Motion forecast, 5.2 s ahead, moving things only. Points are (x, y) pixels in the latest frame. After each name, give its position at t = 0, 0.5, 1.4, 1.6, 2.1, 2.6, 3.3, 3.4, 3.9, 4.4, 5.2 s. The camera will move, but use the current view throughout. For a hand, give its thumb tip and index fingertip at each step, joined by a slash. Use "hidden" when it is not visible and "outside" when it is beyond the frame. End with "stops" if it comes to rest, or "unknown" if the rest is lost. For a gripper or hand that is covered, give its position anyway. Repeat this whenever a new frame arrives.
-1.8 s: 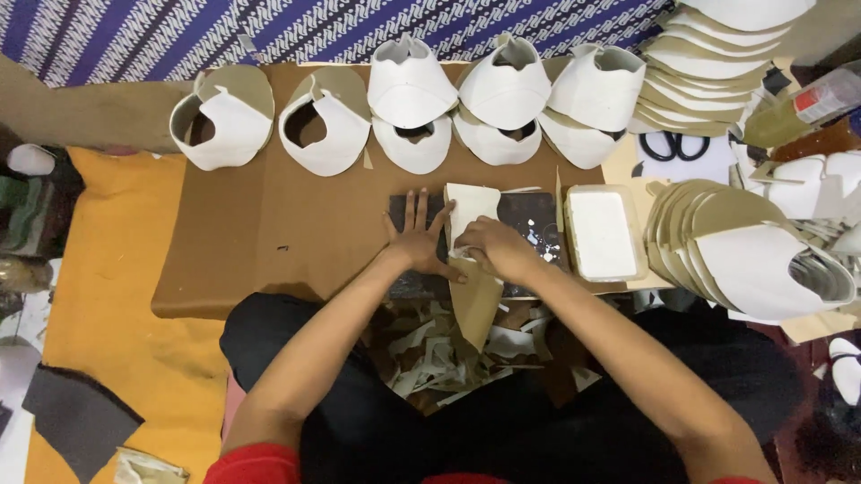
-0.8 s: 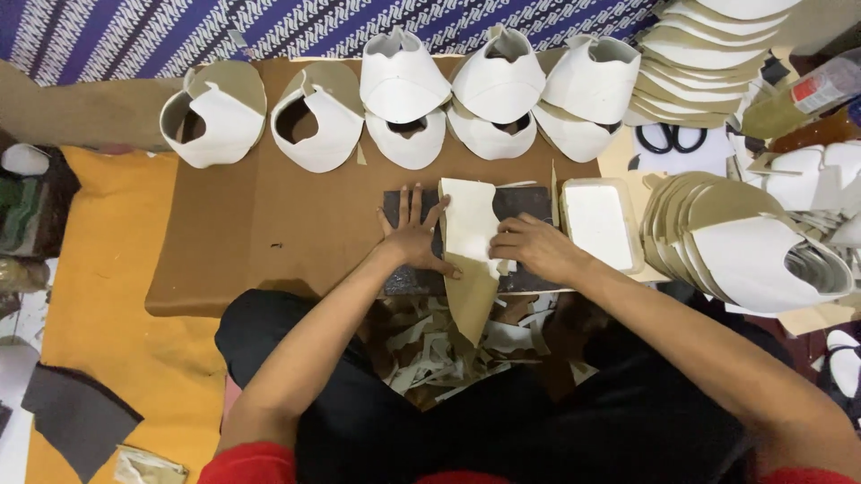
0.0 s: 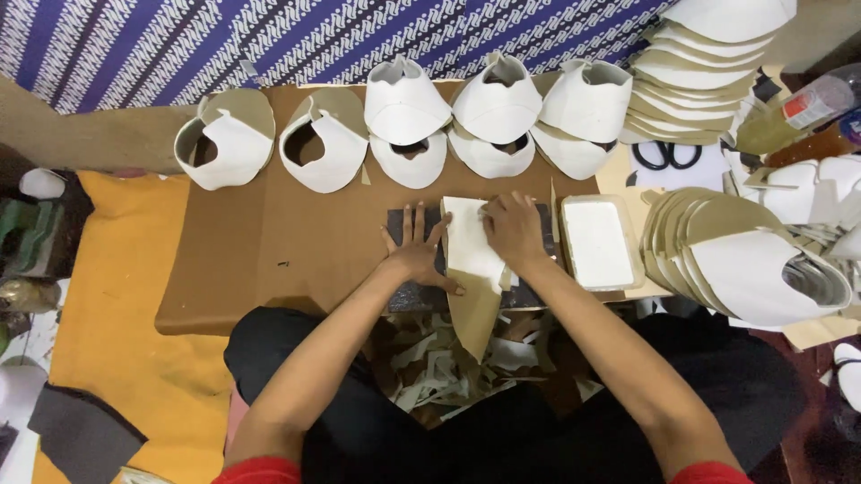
white and tan shoe upper: (474, 269) (472, 272) (473, 268) (473, 269) (472, 268) (473, 264) (475, 269) (476, 269) (477, 267) (471, 269) (494, 254)
small whitish glue sponge: (484, 215) (466, 217) (490, 196) (482, 184) (504, 258) (496, 278) (498, 225) (502, 205) (497, 204) (490, 197) (539, 228)
left hand: (460, 291)/(447, 214) (464, 289)/(447, 213) (460, 292)/(446, 215) (462, 294)/(446, 215) (463, 290)/(446, 214) (462, 288)/(447, 212) (466, 291)/(449, 215) (468, 292)/(450, 216) (463, 294)/(452, 215) (462, 209)/(444, 220) (475, 246)/(498, 222)
right hand: (485, 217)/(491, 217) (466, 223)/(467, 216) (496, 194)/(495, 191) (488, 182)/(487, 178) (507, 256)/(505, 256) (500, 285)/(497, 276) (500, 224)/(502, 224) (507, 207)/(512, 210) (509, 201)/(507, 208) (496, 203)/(498, 193) (549, 243)/(550, 215)

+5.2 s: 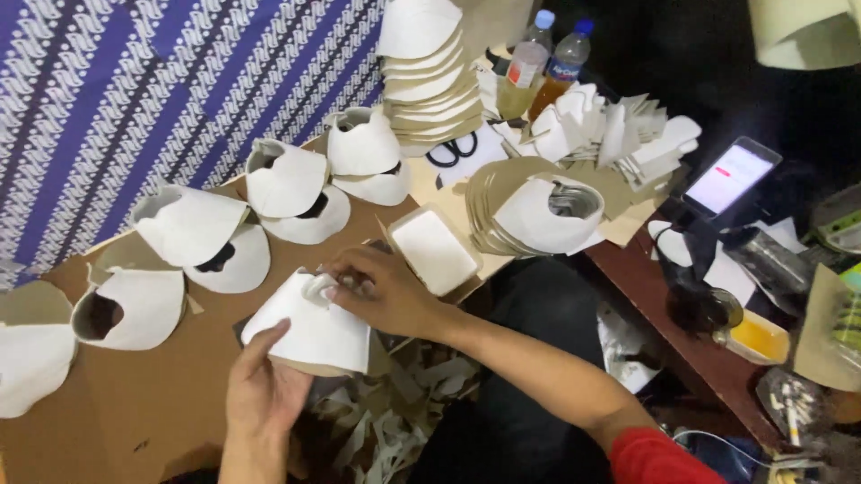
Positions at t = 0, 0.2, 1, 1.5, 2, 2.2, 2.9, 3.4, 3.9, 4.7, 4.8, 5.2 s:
white and tan shoe upper: (309, 327) (280, 330) (291, 335) (296, 332) (300, 356) (290, 385) (249, 379) outside (110, 300) stops
small whitish glue sponge: (320, 288) (317, 289) (314, 289) (366, 254) (341, 334) (332, 367) (334, 344) (350, 329) stops
left hand: (281, 333)/(302, 297) (249, 319)/(257, 302) (312, 336)/(295, 309) (310, 337)/(299, 310) (279, 406)/(311, 392) (269, 409)/(245, 375) (222, 375)/(215, 356) outside (88, 304)/(89, 281) (104, 305)/(78, 285) (85, 297)/(70, 280) (83, 303)/(68, 282)
right hand: (335, 294)/(325, 272) (332, 302)/(323, 273) (322, 287)/(321, 277) (379, 257)/(367, 242) (353, 329)/(337, 325) (344, 361)/(332, 363) (340, 342)/(330, 332) (358, 326)/(353, 320) (365, 328)/(354, 323) (354, 334)/(345, 325) stops

